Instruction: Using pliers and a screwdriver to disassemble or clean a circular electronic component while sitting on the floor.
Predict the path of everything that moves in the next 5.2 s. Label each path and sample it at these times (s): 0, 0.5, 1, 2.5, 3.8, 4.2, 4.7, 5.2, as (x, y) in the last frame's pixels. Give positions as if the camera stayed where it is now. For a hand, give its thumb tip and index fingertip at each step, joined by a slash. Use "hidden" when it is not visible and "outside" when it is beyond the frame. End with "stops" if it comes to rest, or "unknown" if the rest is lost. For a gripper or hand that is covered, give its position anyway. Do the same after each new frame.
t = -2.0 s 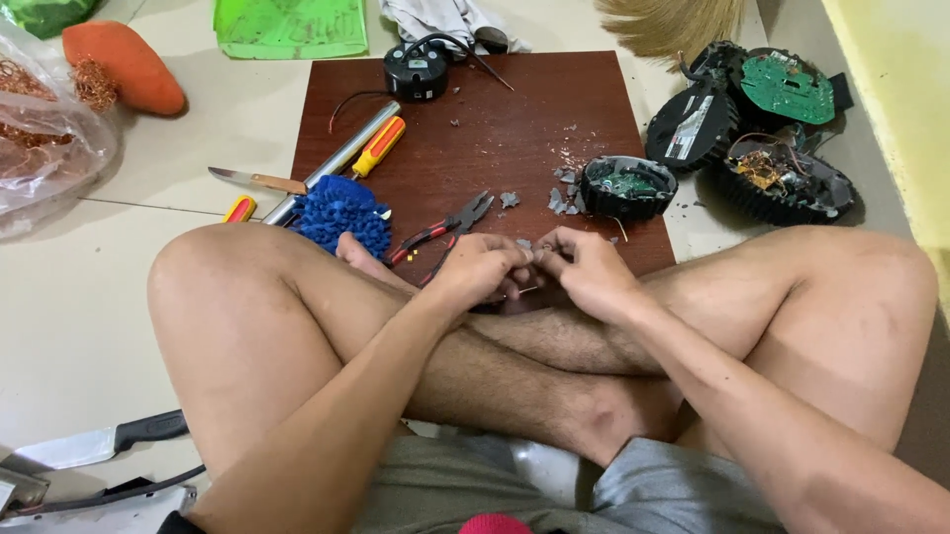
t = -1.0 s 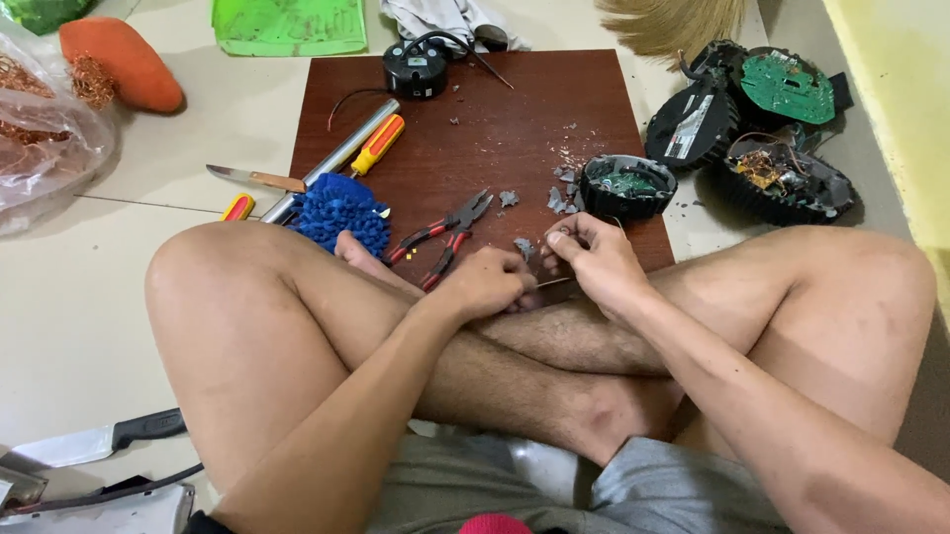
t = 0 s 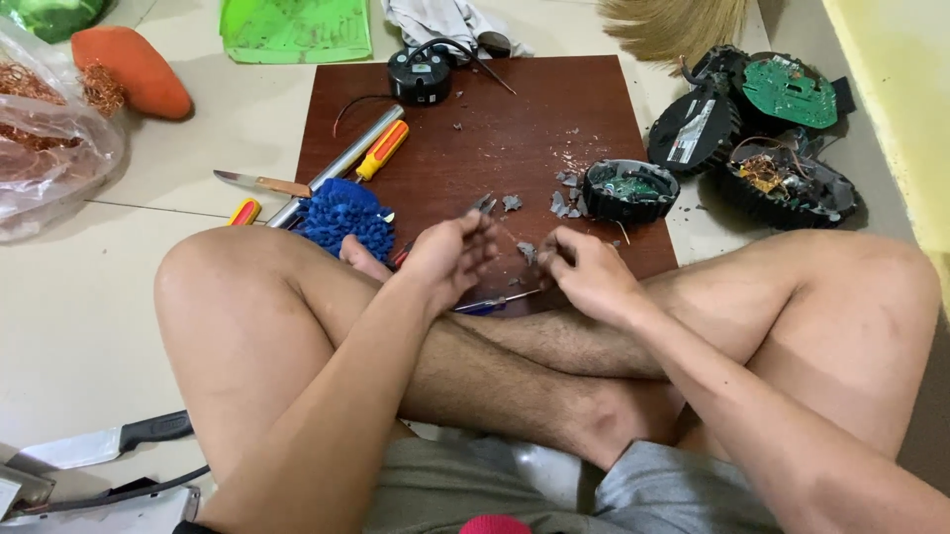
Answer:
small copper wire coil: (493, 224) (473, 229) (494, 234) (531, 257) (531, 251) (533, 254) (528, 252) (536, 254)
left hand: (473, 214)/(488, 223) (464, 223)/(478, 231) (484, 230)/(503, 238) (527, 254)/(528, 267) (523, 253)/(525, 257) (528, 262)/(522, 253) (525, 263)/(521, 250) (535, 266)/(530, 250)
right hand: (542, 258)/(536, 257) (593, 218)/(599, 230) (750, 149)/(750, 143) (538, 257)/(534, 252) (531, 243)/(532, 258) (532, 251)/(527, 259) stops

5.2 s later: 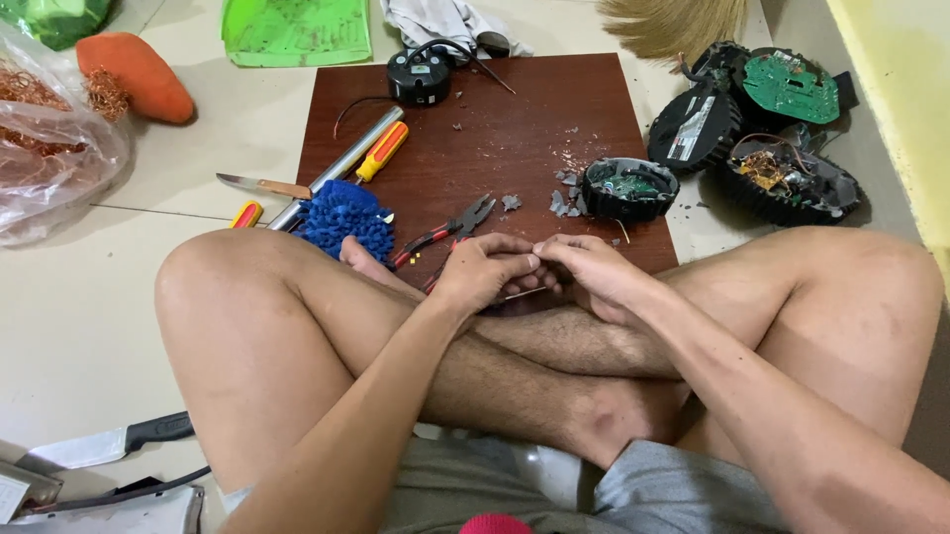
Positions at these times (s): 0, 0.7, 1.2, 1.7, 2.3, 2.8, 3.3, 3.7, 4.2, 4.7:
red-handled pliers: (453, 230) (453, 230) (453, 230) (453, 230) (453, 230) (453, 230) (483, 215) (509, 214) (527, 240) (522, 243)
small copper wire coil: (536, 254) (538, 253) (531, 251) (531, 249) (528, 244) (555, 225) (565, 217) (568, 215) stops
left hand: (535, 265)/(530, 249) (534, 261)/(530, 257) (518, 259)/(523, 252) (519, 262)/(519, 261) (513, 250)/(520, 250) (484, 252)/(459, 222) (468, 236)/(441, 225) (502, 240)/(487, 231) (513, 266)/(507, 258) (505, 266)/(497, 254)
right hand: (533, 250)/(532, 258) (536, 251)/(536, 255) (537, 248)/(532, 258) (531, 252)/(528, 261) (530, 254)/(525, 260) (560, 228)/(550, 223) (560, 219)/(565, 216) (573, 218)/(588, 209) (556, 226)/(589, 212) (555, 228)/(586, 215)

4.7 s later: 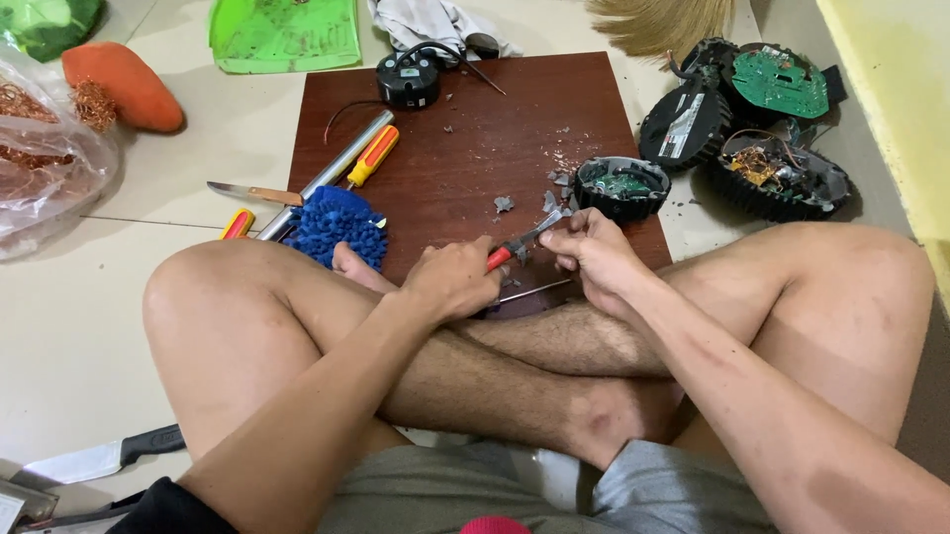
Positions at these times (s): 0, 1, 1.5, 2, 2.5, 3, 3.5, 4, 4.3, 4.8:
red-handled pliers: (508, 251) (513, 248) (496, 235) (463, 224) (449, 232) stops
small copper wire coil: (561, 215) (560, 218) (548, 229) (529, 234) (518, 245) (527, 248) (520, 239) stops
left hand: (495, 272)/(488, 259) (497, 275)/(496, 261) (489, 268)/(485, 247) (488, 242)/(488, 236) (508, 248)/(509, 242) (508, 260)/(515, 251) (515, 245)/(508, 247) (513, 252)/(505, 244) stops
right hand: (544, 233)/(575, 220) (544, 232)/(563, 223) (549, 234)/(551, 228) (531, 238)/(532, 233) (520, 252)/(519, 256) (523, 252)/(527, 244) (528, 239)/(517, 250) (523, 247)/(515, 255) (528, 238)/(518, 250) (521, 239)/(522, 260)

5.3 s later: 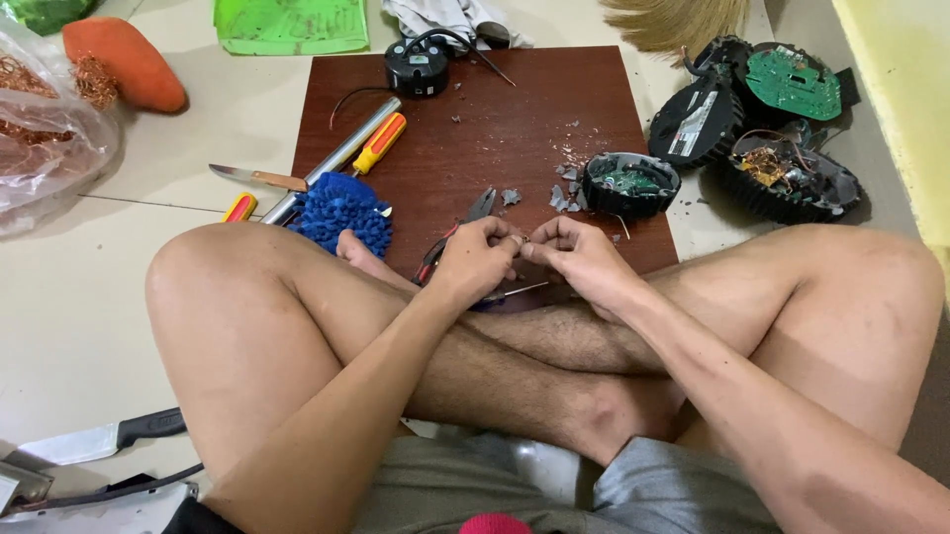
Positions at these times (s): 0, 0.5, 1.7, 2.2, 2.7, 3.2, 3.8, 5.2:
red-handled pliers: (460, 225) (460, 225) (517, 229) (520, 235) (512, 229) (523, 211) (544, 221) (492, 230)
small copper wire coil: (522, 242) (530, 241) (569, 208) (562, 211) (552, 194) (529, 161) (548, 166) (577, 219)
left hand: (519, 246)/(520, 243) (517, 244)/(518, 245) (500, 252)/(489, 242) (507, 254)/(493, 247) (500, 245)/(484, 239) (547, 247)/(538, 249) (550, 258)/(526, 246) (488, 254)/(477, 244)
right hand: (521, 249)/(529, 244) (535, 254)/(540, 252) (568, 215)/(554, 224) (555, 224)/(550, 229) (557, 222)/(573, 214) (504, 289)/(494, 279) (484, 311)/(488, 284) (591, 218)/(573, 220)

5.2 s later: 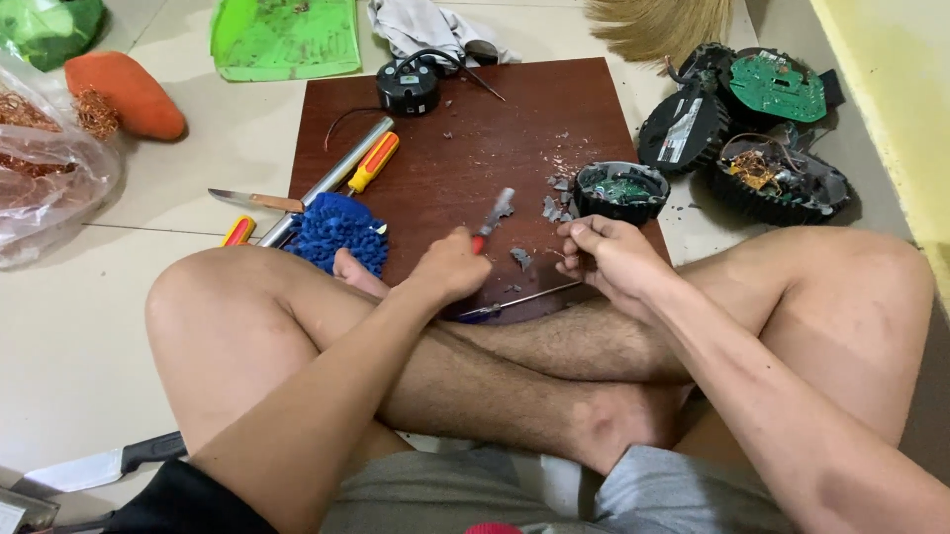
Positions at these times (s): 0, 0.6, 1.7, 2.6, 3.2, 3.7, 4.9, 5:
red-handled pliers: (481, 239) (462, 248) (480, 252) (487, 243) stops
small copper wire coil: (566, 225) (581, 220) (547, 258) (525, 271) (528, 264) stops
left hand: (479, 262)/(469, 252) (467, 254)/(446, 258) (479, 269)/(456, 265) (518, 289)/(521, 270) (517, 275)/(517, 262) (512, 267)/(512, 269) (521, 266)/(525, 268) (523, 267)/(528, 266)
right hand: (579, 224)/(562, 226) (595, 221)/(596, 215) (549, 260)/(549, 259) (525, 271)/(528, 262) (533, 266)/(526, 256) (526, 274)/(514, 250) (532, 262)/(526, 265) (531, 258)/(527, 263)

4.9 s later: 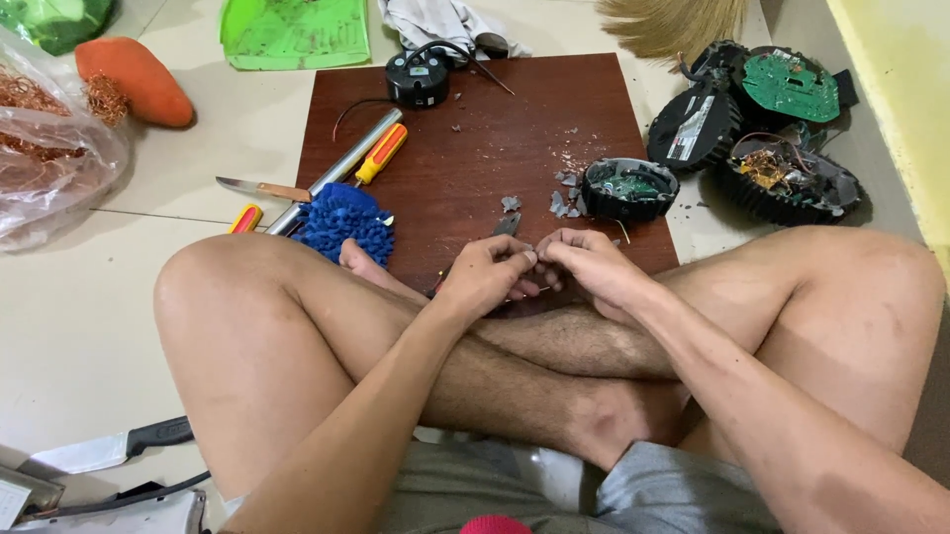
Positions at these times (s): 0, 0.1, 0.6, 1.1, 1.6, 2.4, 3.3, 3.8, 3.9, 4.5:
left hand: (531, 256)/(535, 259) (533, 257)/(537, 257) (524, 259)/(528, 259) (524, 265)/(528, 261) (520, 250)/(526, 252) (527, 254)/(528, 242) (525, 251)/(528, 264) (510, 243)/(512, 236) (521, 250)/(520, 243) (517, 261)/(512, 263)

